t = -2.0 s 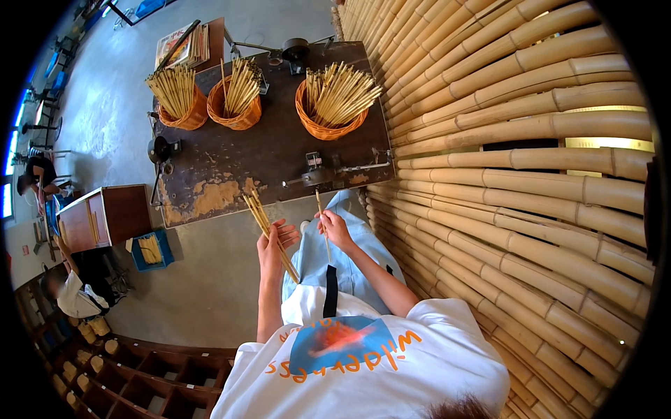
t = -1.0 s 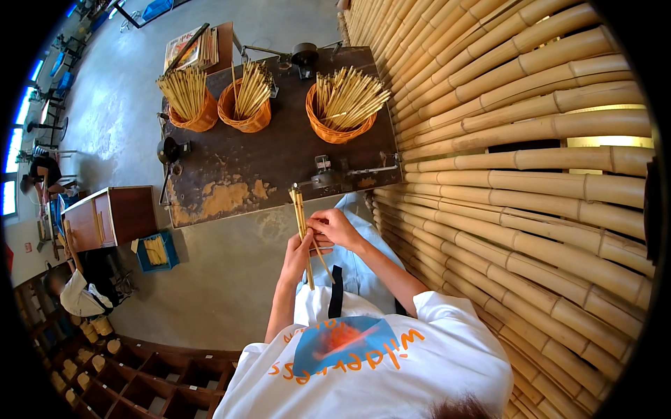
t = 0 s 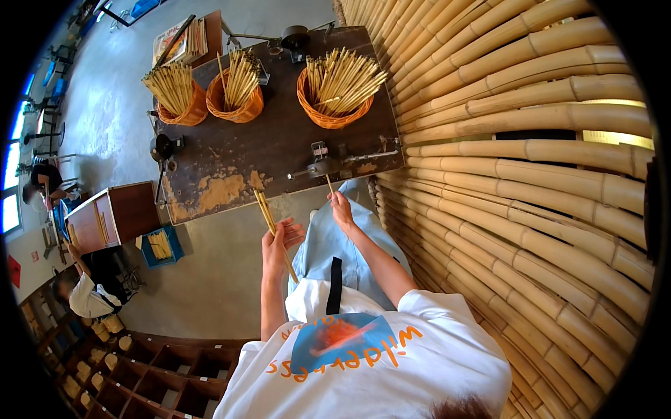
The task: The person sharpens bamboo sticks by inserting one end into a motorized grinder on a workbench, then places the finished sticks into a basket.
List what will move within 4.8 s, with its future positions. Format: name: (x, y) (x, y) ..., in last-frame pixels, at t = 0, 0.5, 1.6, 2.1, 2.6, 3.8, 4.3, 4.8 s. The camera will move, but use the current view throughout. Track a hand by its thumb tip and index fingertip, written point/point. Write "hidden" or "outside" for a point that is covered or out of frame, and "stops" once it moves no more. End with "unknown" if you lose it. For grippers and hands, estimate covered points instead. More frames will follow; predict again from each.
small bundle of bamboo sticks: (275, 235) (275, 227) (274, 218) (279, 224) (278, 233) (271, 233) stops
thin bamboo stick: (335, 202) (334, 204) (332, 203) (333, 208) (336, 151) hidden hidden hidden
left hand: (279, 223)/(292, 222) (278, 214)/(291, 213) (277, 206)/(290, 205) (282, 210)/(296, 208) (281, 220)/(295, 217) (273, 221)/(286, 222) (271, 226)/(281, 232) (273, 225)/(283, 231)
right hand: (333, 194)/(329, 198) (331, 196)/(327, 201) (332, 197)/(327, 203) (331, 194)/(325, 199) (332, 143)/(333, 142) (338, 195)/(334, 201) (332, 192)/(330, 197) (330, 188)/(328, 191)

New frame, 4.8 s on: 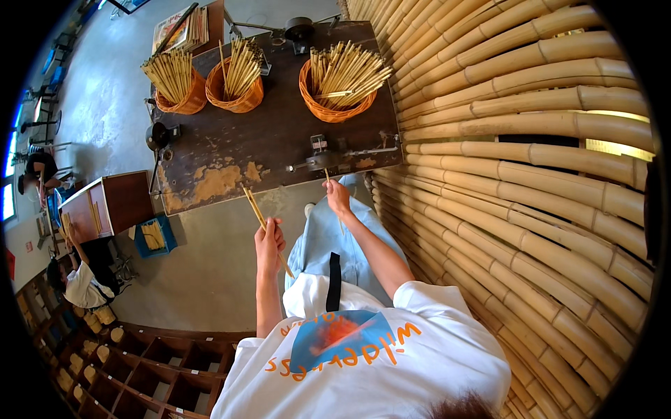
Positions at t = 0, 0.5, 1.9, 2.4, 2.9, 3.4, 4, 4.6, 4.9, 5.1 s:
small bundle of bamboo sticks: (267, 230) (260, 223) hidden (268, 230) (274, 227) (273, 225) (277, 227) (304, 222) hidden hidden
thin bamboo stick: (333, 199) (330, 193) (332, 200) (332, 194) (333, 196) (331, 195) (349, 109) hidden hidden hidden
thin bamboo stick: hidden hidden hidden hidden hidden hidden hidden hidden (292, 220) (270, 228)
right hand: (328, 181)/(325, 184) (326, 181)/(323, 184) (327, 182)/(325, 184) (328, 181)/(325, 184) (328, 181)/(325, 184) (327, 182)/(324, 186) (352, 111)/(351, 110) (307, 193)/(304, 194) (340, 183)/(332, 192) (337, 193)/(335, 201)

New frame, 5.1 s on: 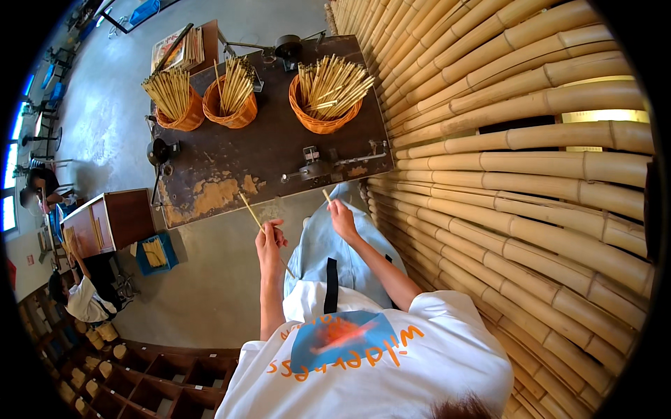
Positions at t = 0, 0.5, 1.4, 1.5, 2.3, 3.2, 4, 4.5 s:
thin bamboo stick: (337, 212) (326, 202) (325, 201) (325, 200) (326, 200) (324, 78) hidden hidden
thin bamboo stick: (266, 235) (267, 240) (267, 228) (268, 229) (271, 220) (263, 227) (338, 223) (338, 211)
left hand: (268, 222)/(283, 223) (267, 228)/(283, 231) (269, 218)/(285, 221) (269, 220)/(284, 222) (272, 209)/(287, 212) (265, 222)/(281, 224) (277, 221)/(275, 213) (247, 230)/(255, 224)
right hand: (331, 201)/(330, 209) (321, 189)/(319, 193) (322, 189)/(319, 193) (322, 189)/(320, 193) (322, 190)/(320, 194) (326, 73)/(329, 73) (340, 225)/(338, 229) (339, 211)/(337, 216)

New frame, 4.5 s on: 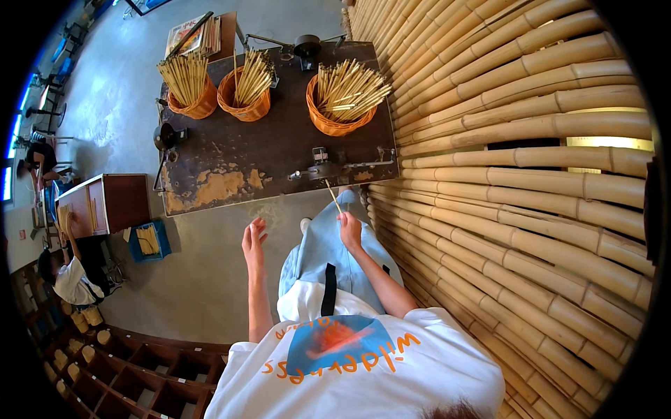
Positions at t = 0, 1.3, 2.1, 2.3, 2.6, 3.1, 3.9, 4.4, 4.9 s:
thin bamboo stick: (341, 214) (330, 211) (329, 211) (327, 209) (337, 208) (358, 111) hidden hidden hidden
left hand: (252, 224)/(260, 219) (262, 208)/(273, 203) (261, 217)/(273, 212) (261, 230)/(272, 226) (258, 224)/(267, 220) (333, 139)/(319, 117) (340, 106)/(341, 76) (346, 79)/(326, 56) (320, 67)/(316, 60)
right hand: (342, 213)/(339, 218) (331, 212)/(329, 216) (330, 211)/(327, 215) (327, 209)/(324, 213) (334, 214)/(335, 215) (356, 111)/(359, 109) (343, 110)/(353, 79) (356, 73)/(365, 61) (368, 55)/(370, 52)

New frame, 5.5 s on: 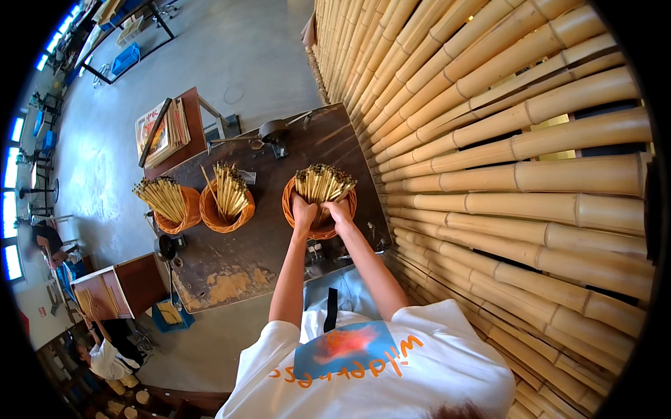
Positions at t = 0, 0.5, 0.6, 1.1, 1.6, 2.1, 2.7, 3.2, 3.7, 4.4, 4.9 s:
thin bamboo stick: hidden hidden hidden hidden hidden hidden hidden hidden (226, 274) (295, 317) (342, 311)
large orange wicker basket: (320, 205) (322, 196) (321, 195) (316, 180) (318, 183) (329, 181) stops
large bunch of bamboo sticks: (323, 188) (321, 191) (319, 191) (314, 164) (314, 163) (327, 169) stops
small wicker basket of sticks: (228, 203) (228, 203) (228, 203) (228, 203) (228, 203) (228, 203) (232, 248) (243, 272) stops
left hand: (312, 202)/(297, 184) (317, 203)/(315, 183) (317, 199)/(313, 180) (312, 179)/(304, 161) (314, 180)/(307, 172) (296, 193)/(286, 177) (255, 265)/(251, 263) (242, 288)/(235, 291) (221, 274)/(221, 277) (278, 318)/(280, 313) (266, 314)/(263, 306)
right hand: (321, 203)/(324, 197) (315, 207)/(324, 179) (314, 209)/(322, 178) (315, 178)/(325, 160) (320, 170)/(328, 161) (343, 183)/(355, 171) (326, 252)/(325, 244) (310, 285)/(309, 276) (321, 298)/(318, 290) (317, 326)/(320, 317) (342, 318)/(345, 318)

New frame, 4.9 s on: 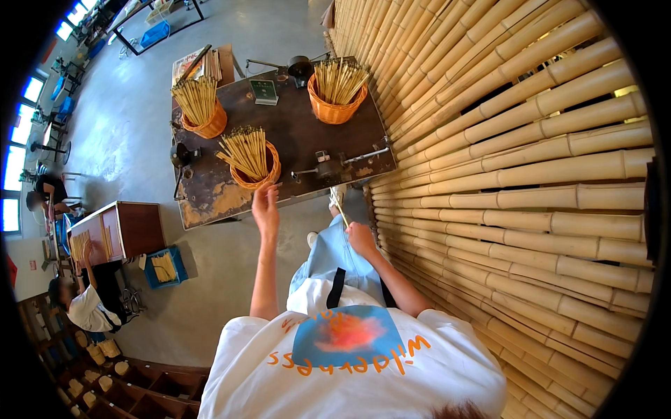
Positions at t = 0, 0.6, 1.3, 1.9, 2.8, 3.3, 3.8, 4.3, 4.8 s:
thin bamboo stick: (346, 221) (341, 204) (343, 199) (337, 203) (342, 208) (340, 207) (339, 207) (340, 221) (362, 82)
thin bamboo stick: hidden hidden hidden hidden (237, 170) (228, 170) (220, 169) (224, 190) (268, 174)
left hand: (271, 191)/(270, 184) (253, 206)/(253, 201) (243, 220)/(242, 215) (248, 190)/(248, 186) (235, 163)/(231, 169) (224, 166)/(219, 163) (219, 168)/(214, 164) (225, 187)/(227, 183) (259, 170)/(261, 166)
right hand: (346, 228)/(348, 231) (344, 211)/(343, 211) (342, 213)/(343, 214) (337, 215)/(337, 219) (345, 215)/(344, 219) (343, 215)/(341, 219) (342, 217)/(341, 220) (343, 228)/(343, 233) (357, 89)/(362, 85)

